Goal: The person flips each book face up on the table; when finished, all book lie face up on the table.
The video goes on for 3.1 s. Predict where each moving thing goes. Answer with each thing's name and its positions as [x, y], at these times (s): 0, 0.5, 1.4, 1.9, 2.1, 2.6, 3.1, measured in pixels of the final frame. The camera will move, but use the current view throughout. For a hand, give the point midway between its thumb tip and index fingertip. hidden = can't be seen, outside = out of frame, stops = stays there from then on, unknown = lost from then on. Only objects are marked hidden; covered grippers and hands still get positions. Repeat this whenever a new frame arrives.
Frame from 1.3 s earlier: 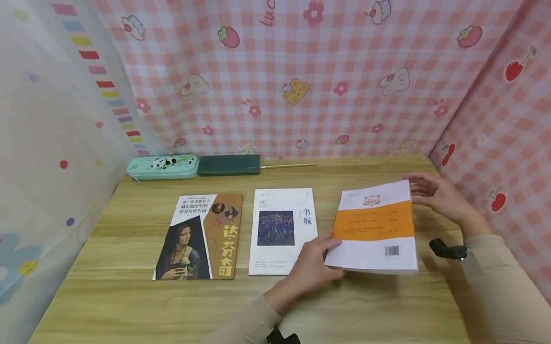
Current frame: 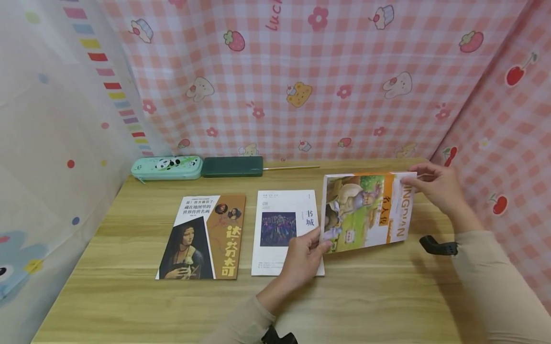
orange and white illustrated book: [366, 211] [362, 223] [357, 231] stops
left hand: [328, 233] [325, 241] [312, 230] [310, 221] [311, 219] [315, 220] [322, 229]
right hand: [398, 175] [382, 176] [362, 190] [376, 202] [382, 209] [387, 214] [383, 207]

